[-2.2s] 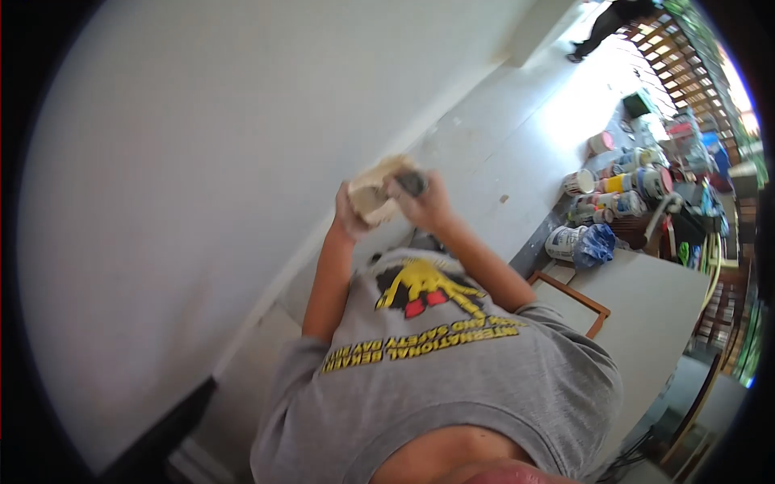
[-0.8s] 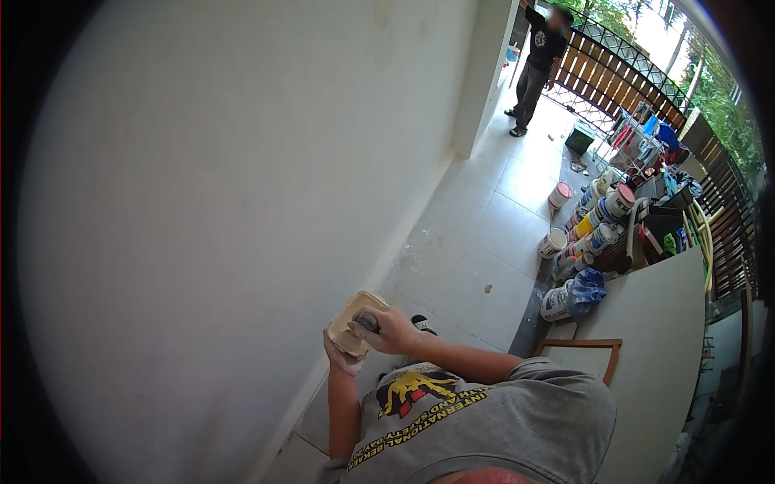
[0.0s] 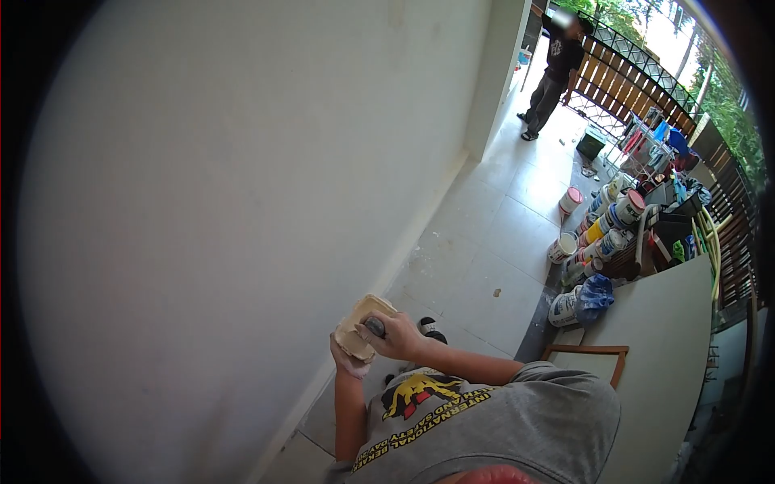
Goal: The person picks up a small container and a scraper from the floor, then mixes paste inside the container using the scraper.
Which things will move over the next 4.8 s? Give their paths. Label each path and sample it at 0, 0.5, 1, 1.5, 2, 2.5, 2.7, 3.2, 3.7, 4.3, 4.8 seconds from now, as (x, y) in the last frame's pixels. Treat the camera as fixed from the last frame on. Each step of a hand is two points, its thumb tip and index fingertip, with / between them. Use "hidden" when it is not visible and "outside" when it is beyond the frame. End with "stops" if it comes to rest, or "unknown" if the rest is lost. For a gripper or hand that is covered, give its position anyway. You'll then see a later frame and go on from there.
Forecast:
small rectangular paste container: (363, 325) (363, 327) (361, 330) (347, 339) (344, 343) (341, 343) (339, 344) (340, 330) (342, 318) (356, 309) (350, 305)
dark-handled scraper: (368, 327) (367, 330) (367, 328) (360, 334) (348, 336) (347, 333) (345, 331) (344, 296) (346, 284) (359, 259) (363, 254)
left hand: (334, 327)/(356, 317) (334, 327)/(354, 315) (331, 331)/(352, 319) (312, 340)/(335, 324) (313, 350)/(334, 331) (308, 351)/(329, 331) (307, 352)/(326, 331) (311, 340)/(328, 319) (323, 332)/(333, 310) (328, 326)/(339, 301) (325, 325)/(334, 302)
right hand: (360, 329)/(366, 323) (356, 329)/(362, 322) (362, 333)/(365, 325) (352, 330)/(354, 324) (347, 327)/(351, 324) (343, 325)/(347, 323) (339, 322)/(342, 321) (333, 290)/(337, 289) (336, 282)/(339, 280) (354, 249)/(356, 248) (357, 246)/(359, 247)

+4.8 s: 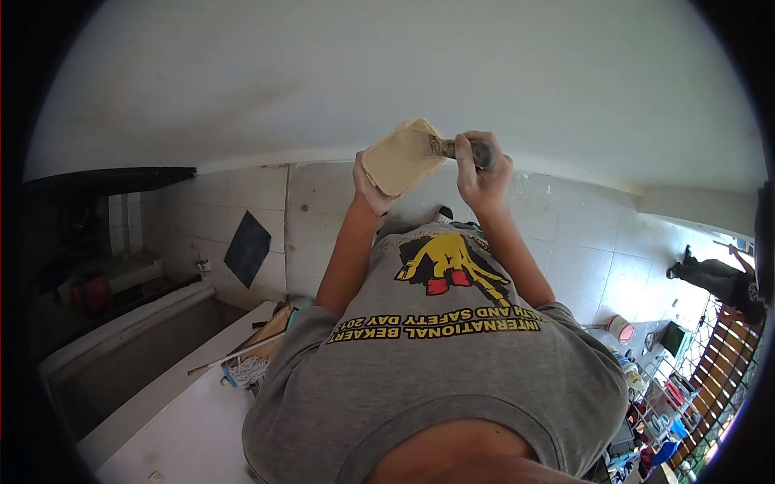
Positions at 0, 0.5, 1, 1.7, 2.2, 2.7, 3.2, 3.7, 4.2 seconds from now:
small rectangular paste container: (404, 157) (402, 156) (403, 154) (410, 156) (416, 159) (436, 152) (447, 144) (454, 146) (454, 150)
dark-handled scraper: (454, 149) (444, 144) (444, 145) (443, 141) (472, 138) (464, 151) (504, 155) (505, 142) (498, 147)
left hand: (365, 147)/(396, 138) (363, 150)/(394, 141) (364, 145)/(393, 136) (371, 148)/(398, 140) (378, 150)/(405, 141) (405, 136)/(439, 136) (412, 142)/(441, 136) (419, 143)/(446, 138) (418, 138)/(447, 138)
right hand: (459, 137)/(461, 139) (448, 135)/(453, 136) (442, 134)/(447, 132) (440, 141)/(445, 134) (480, 121)/(479, 131) (461, 145)/(466, 142) (516, 150)/(513, 151) (526, 137)/(515, 144) (497, 146)/(497, 142)

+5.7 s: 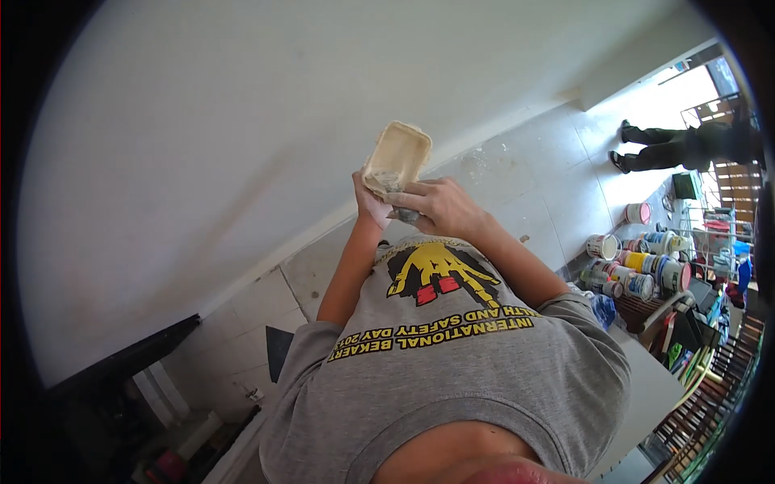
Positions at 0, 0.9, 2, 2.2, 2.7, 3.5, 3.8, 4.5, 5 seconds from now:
small rectangular paste container: (397, 160) (391, 194) (362, 205) (361, 203) (352, 204) stops
dark-handled scraper: (395, 196) (440, 191) (366, 219) (363, 223) (371, 215) (362, 211) (356, 214) (354, 215) (340, 217)
left hand: (362, 166)/(386, 152) (363, 179)/(390, 182) (331, 193)/(359, 189) (329, 193)/(356, 188) (319, 194)/(350, 187) stops
right hand: (407, 218)/(390, 200) (455, 177)/(449, 189) (360, 228)/(366, 219) (358, 228)/(366, 220) (361, 211)/(366, 206) (354, 201)/(361, 197) (352, 210)/(360, 206) (342, 206)/(351, 202) (335, 212)/(344, 208)

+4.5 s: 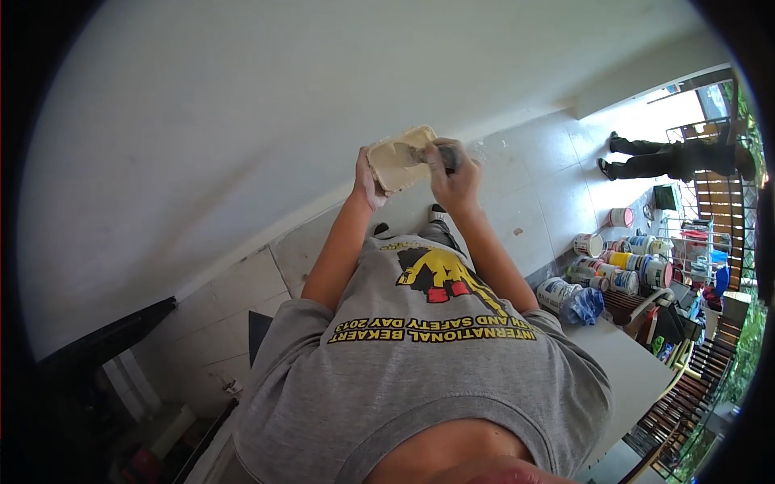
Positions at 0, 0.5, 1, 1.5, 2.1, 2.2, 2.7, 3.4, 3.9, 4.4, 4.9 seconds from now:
small rectangular paste container: (403, 160) (404, 160) (406, 159) (403, 155) (402, 151) (402, 152) (399, 147) (400, 148) (398, 148) (393, 139) (397, 144)
dark-handled scraper: (432, 155) (413, 157) (408, 159) (402, 157) (397, 159) (394, 163) (365, 185) (396, 152) (366, 167) (380, 164) (401, 148)
left hand: (371, 142)/(403, 141) (372, 145)/(405, 145) (373, 143)/(405, 144) (372, 140)/(402, 142) (366, 137)/(394, 134) (365, 142)/(393, 138) (362, 147)/(392, 143) (366, 141)/(397, 138) (364, 142)/(391, 135) (356, 141)/(380, 129) (356, 143)/(382, 130)
right hand: (423, 144)/(428, 143) (412, 150)/(416, 150) (408, 155)/(412, 154) (398, 151)/(405, 147) (393, 157)/(397, 151) (390, 162)/(395, 154) (366, 195)/(356, 183) (393, 151)/(397, 144) (361, 181)/(363, 162) (383, 174)/(378, 150) (396, 148)/(401, 144)

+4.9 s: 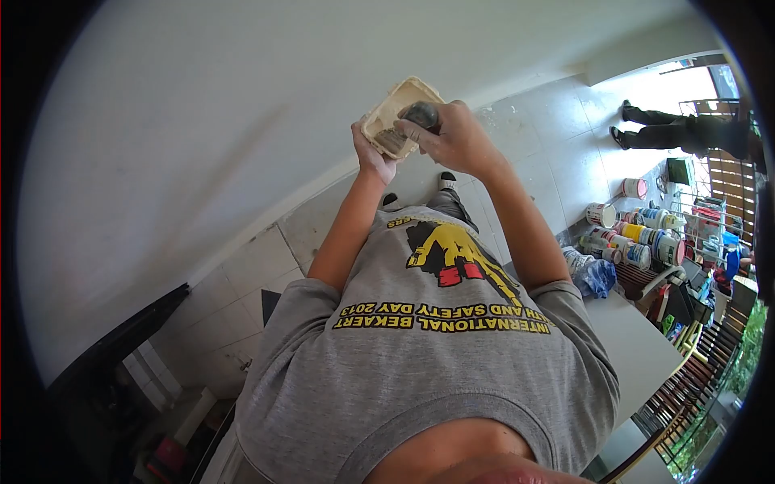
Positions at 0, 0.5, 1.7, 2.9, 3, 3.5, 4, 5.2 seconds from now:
small rectangular paste container: (403, 117) (399, 117) (401, 119) (409, 113) (409, 116) (401, 112) (397, 124) (325, 169)
dark-handled scraper: (408, 126) (382, 159) (371, 151) (385, 137) (375, 149) (417, 125) (406, 127) (324, 159)
left hand: (358, 119)/(386, 103) (363, 119)/(390, 106) (364, 118)/(395, 102) (364, 117)/(392, 105) (365, 116)/(394, 104) (357, 115)/(387, 101) (357, 118)/(391, 106) (289, 190)/(308, 158)
right hand: (403, 126)/(407, 121) (387, 175)/(374, 148) (376, 168)/(367, 141) (381, 147)/(378, 128) (379, 168)/(363, 141) (414, 126)/(416, 117) (399, 120)/(402, 118) (311, 161)/(318, 156)

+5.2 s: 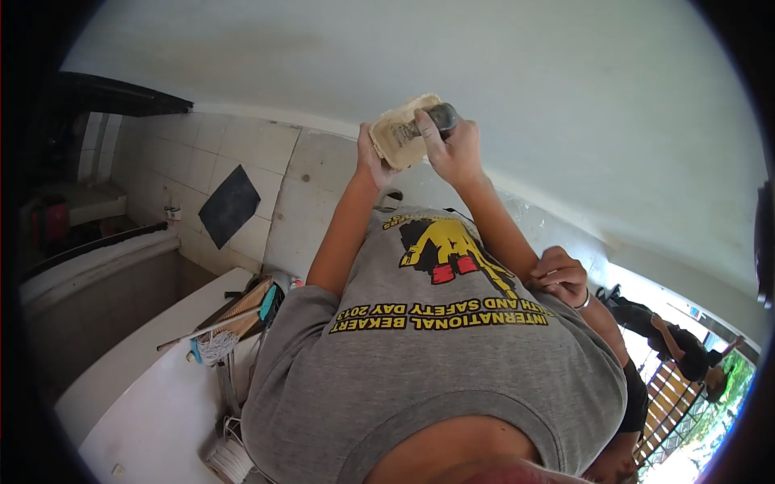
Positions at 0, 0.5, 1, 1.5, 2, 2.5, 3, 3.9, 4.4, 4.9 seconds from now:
small rectangular paste container: (406, 131) (412, 131) (421, 133) (419, 127) (410, 125) (410, 130) (412, 133) (375, 170) (375, 186) (402, 185)
dark-handled scraper: (424, 125) (440, 124) (450, 128) (460, 129) (437, 114) (434, 120) (437, 131) (376, 174) (373, 196) (397, 195)
left hand: (367, 116)/(403, 111) (382, 117)/(414, 116) (390, 116)/(421, 119) (389, 115)/(422, 114) (382, 115)/(411, 112) (382, 120)/(413, 117) (382, 116)/(413, 115) (370, 156)/(380, 163) (370, 173)/(381, 180) (399, 179)/(406, 190)
right hand: (416, 117)/(420, 118) (434, 117)/(442, 122) (453, 116)/(452, 132) (466, 118)/(482, 111) (542, 139)/(543, 142) (493, 203)/(496, 214) (478, 246)/(476, 253) (428, 232)/(431, 235) (446, 204)/(451, 206) (446, 210)/(448, 213)

